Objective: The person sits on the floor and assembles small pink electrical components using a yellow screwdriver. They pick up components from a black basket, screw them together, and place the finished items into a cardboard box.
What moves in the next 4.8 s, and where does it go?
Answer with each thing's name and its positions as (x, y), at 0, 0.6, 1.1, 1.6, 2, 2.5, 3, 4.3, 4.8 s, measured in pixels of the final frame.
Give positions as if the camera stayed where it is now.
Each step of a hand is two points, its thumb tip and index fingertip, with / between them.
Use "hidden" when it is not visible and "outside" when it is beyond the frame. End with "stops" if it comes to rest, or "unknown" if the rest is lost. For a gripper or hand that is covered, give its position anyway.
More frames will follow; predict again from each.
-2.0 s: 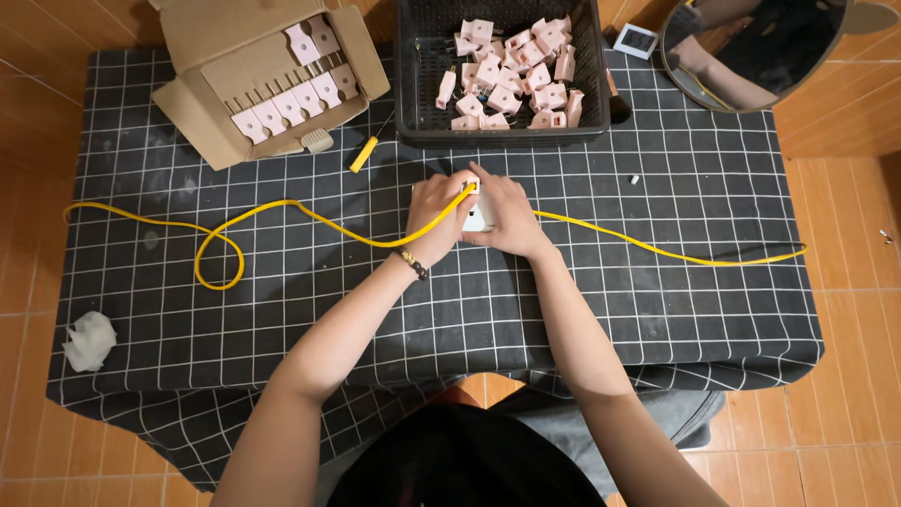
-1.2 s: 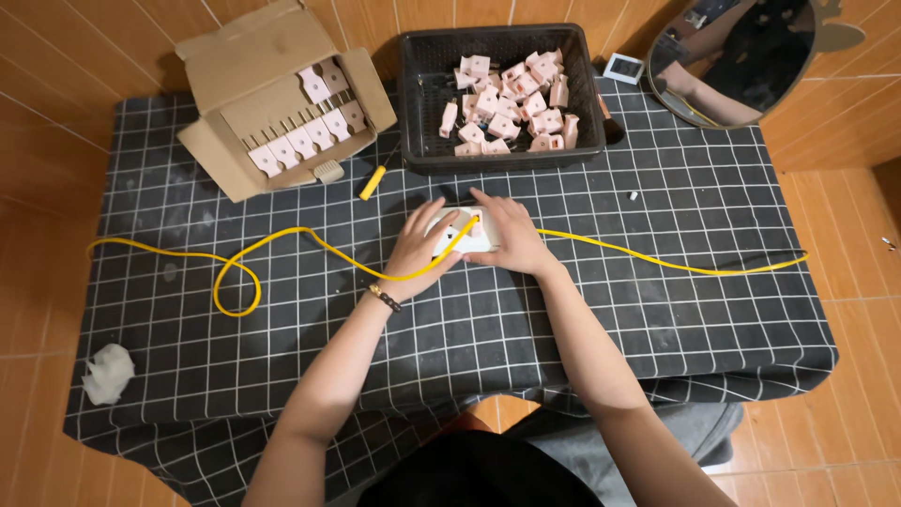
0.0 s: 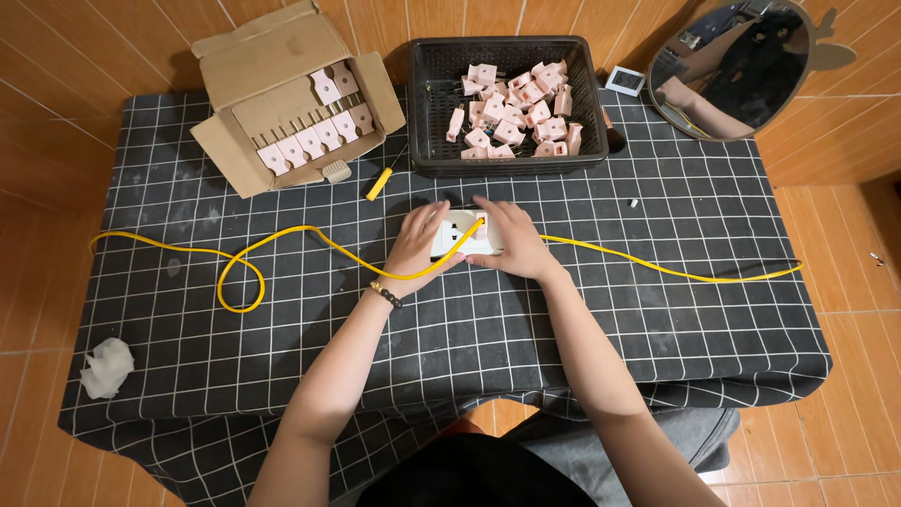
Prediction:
right hand: (463, 265)/(470, 196) (462, 264)/(479, 184) (462, 264)/(478, 184) (462, 263)/(483, 182) (462, 265)/(476, 187) (462, 263)/(476, 186) (463, 264)/(472, 190) (463, 264)/(466, 206) (462, 264)/(467, 206)

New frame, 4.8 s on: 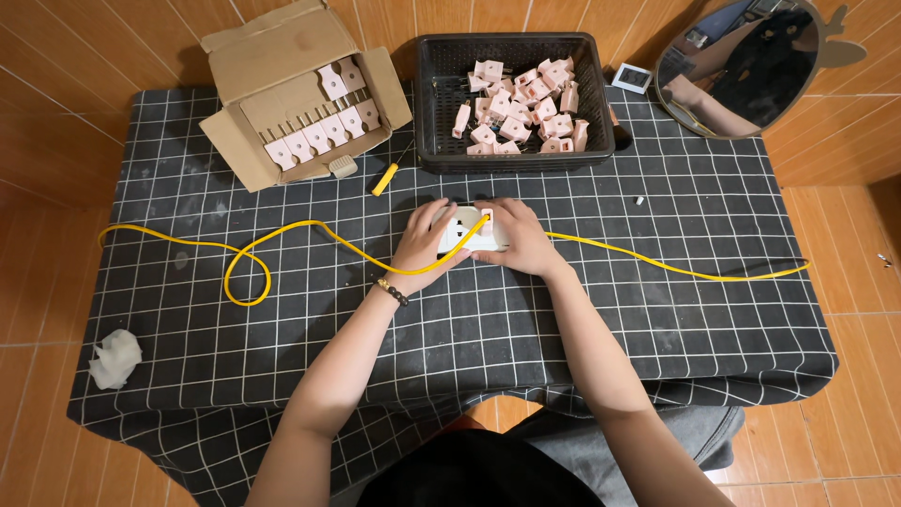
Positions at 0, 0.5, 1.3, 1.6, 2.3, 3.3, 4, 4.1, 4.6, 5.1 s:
left hand: (474, 250)/(461, 200) (473, 251)/(458, 196) (473, 250)/(460, 198) (472, 251)/(449, 190) (473, 251)/(461, 201) (474, 252)/(460, 199) (472, 251)/(446, 188) (474, 252)/(459, 200) stops

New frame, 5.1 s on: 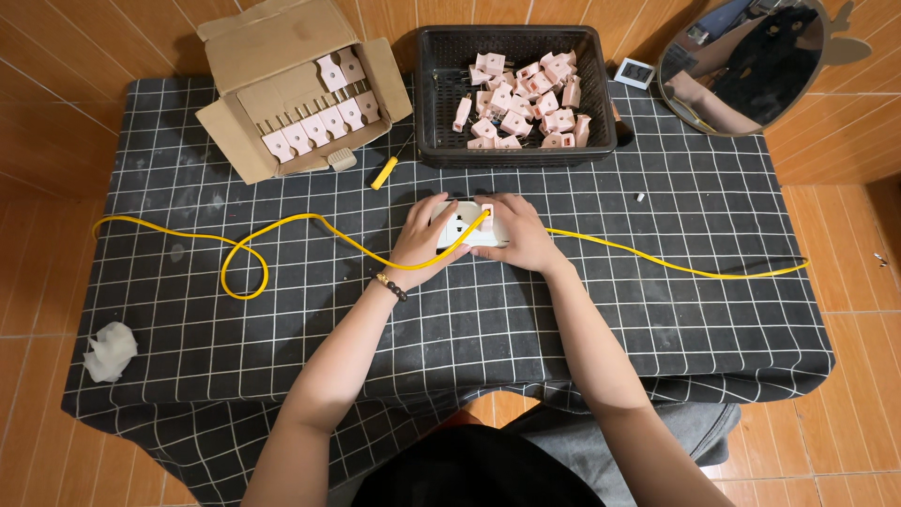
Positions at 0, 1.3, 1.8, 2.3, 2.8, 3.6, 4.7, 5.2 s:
white power strip: (472, 225) (472, 225) (471, 225) (472, 225) (472, 226) (617, 211) (684, 227) (684, 227)
pink plug casing: (487, 217) (487, 217) (487, 217) (487, 217) (487, 217) (453, 211) (480, 204) (484, 213)
left hand: (474, 246)/(461, 195) (474, 246)/(461, 195) (474, 246)/(460, 193) (473, 246)/(459, 190) (475, 246)/(463, 199) (449, 222)/(442, 205) (513, 297)/(523, 279) (413, 195)/(404, 169)
right hand: (468, 256)/(472, 196) (467, 256)/(472, 195) (466, 256)/(472, 194) (467, 257)/(472, 192) (465, 259)/(473, 197) (592, 228)/(652, 203) (485, 191)/(464, 180) (497, 197)/(467, 191)

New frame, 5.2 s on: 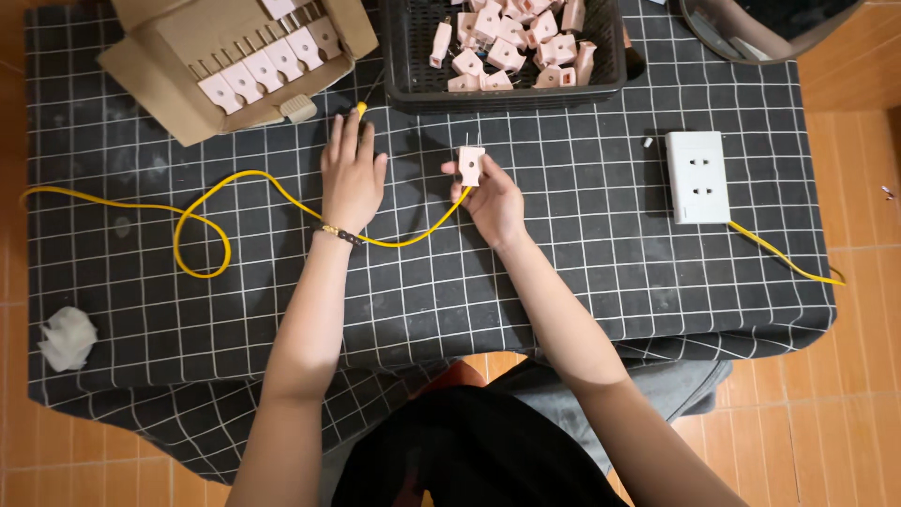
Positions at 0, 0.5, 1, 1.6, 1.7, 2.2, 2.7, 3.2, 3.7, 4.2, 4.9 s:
yellow screwdriver: (360, 108) (374, 155) (415, 177) (417, 172) (413, 174) (407, 164) (412, 174) (410, 167) (407, 171) stops
pink plug casing: (470, 165) (485, 152) (489, 147) (487, 146) stops
left hand: (387, 145)/(375, 115) (351, 153)/(359, 131) (420, 182)/(412, 171) (405, 181)/(418, 166) (404, 175)/(414, 166) (396, 167)/(405, 146) (408, 180)/(409, 145) (405, 170)/(407, 137) (395, 158)/(407, 156) (394, 159)/(407, 154) (400, 160)/(412, 161)
right hand: (485, 145)/(451, 138) (498, 142)/(469, 123) (501, 142)/(476, 117) (487, 152)/(482, 125) (481, 151)/(483, 122) (475, 149)/(478, 124) (477, 150)/(484, 124) (478, 146)/(481, 121) (470, 152)/(475, 128) (466, 155)/(472, 133) (471, 149)/(477, 127)

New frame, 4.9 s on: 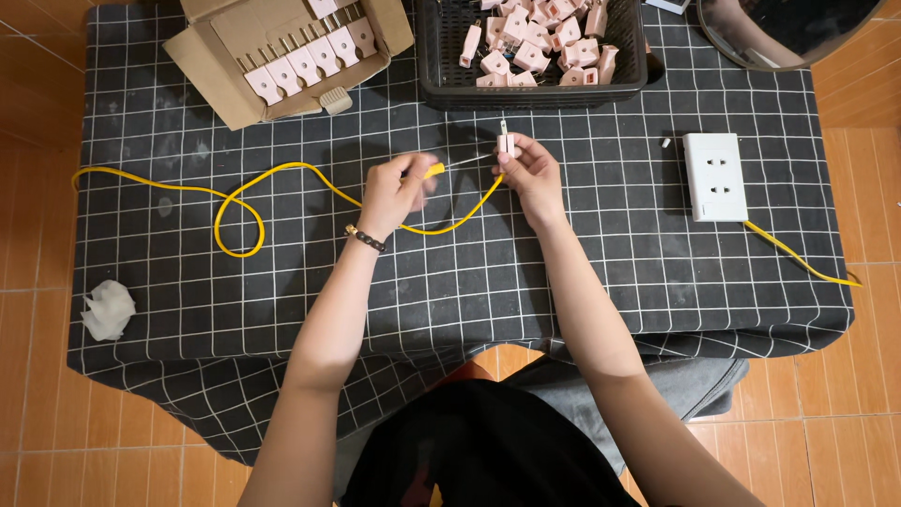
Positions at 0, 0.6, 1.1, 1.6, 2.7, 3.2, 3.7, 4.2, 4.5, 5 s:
yellow screwdriver: (438, 169) (436, 167) (434, 170) (436, 166) (451, 187) (461, 215) (460, 211) (462, 216) (465, 225) (465, 217)
pink plug casing: (505, 146) (504, 149) (502, 149) (504, 148) (516, 142) (553, 138) (579, 156) stops
pink plug cover half: hidden hidden hidden hidden (479, 143) (479, 143) (481, 137) (561, 140) stops
left hand: (429, 155)/(439, 157) (430, 155)/(438, 152) (426, 151)/(435, 158) (435, 167)/(441, 142) (469, 199)/(464, 175) (464, 214)/(468, 201) (464, 206)/(467, 195) (461, 215)/(466, 204) (465, 225)/(470, 213) (475, 226)/(475, 200)
right hand: (495, 147)/(501, 127) (493, 148)/(498, 129) (490, 150)/(496, 129) (492, 147)/(498, 129) (512, 135)/(506, 125) (541, 124)/(542, 116) (454, 179)/(457, 135) (540, 136)/(553, 103) (511, 136)/(509, 131) (513, 138)/(512, 127)

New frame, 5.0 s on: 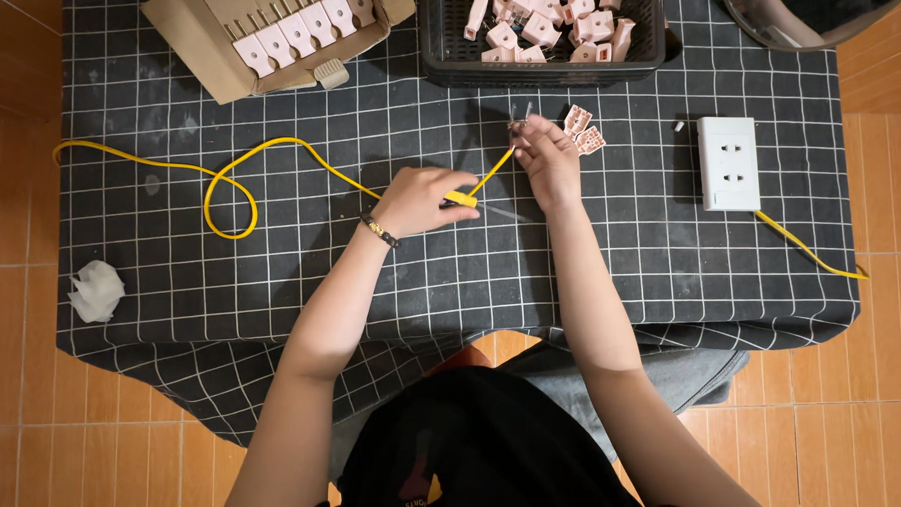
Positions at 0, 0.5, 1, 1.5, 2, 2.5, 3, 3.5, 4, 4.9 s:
yellow screwdriver: (469, 201) (449, 148) (448, 148) (446, 147) (449, 152) (470, 187) (468, 188) (473, 197) (450, 151) (445, 148)
metal plug prong: (514, 114) (516, 118) (517, 121) (515, 127) (514, 129) (512, 124) (502, 127) (493, 130) stops
left hand: (479, 211)/(480, 183) (447, 151)/(454, 137) (443, 149)/(452, 138) (438, 151)/(450, 132) (440, 143)/(452, 137) (481, 195)/(478, 175) (474, 189)/(476, 174) (476, 202)/(484, 180) (453, 157)/(455, 137) (439, 149)/(446, 141)
right hand: (522, 118)/(521, 106) (530, 112)/(517, 104) (523, 115)/(516, 111) (517, 118)/(512, 115) (516, 116)/(512, 113) (527, 110)/(520, 108) (503, 123)/(504, 125) (522, 116)/(512, 104) (529, 114)/(519, 106) (522, 120)/(512, 119)

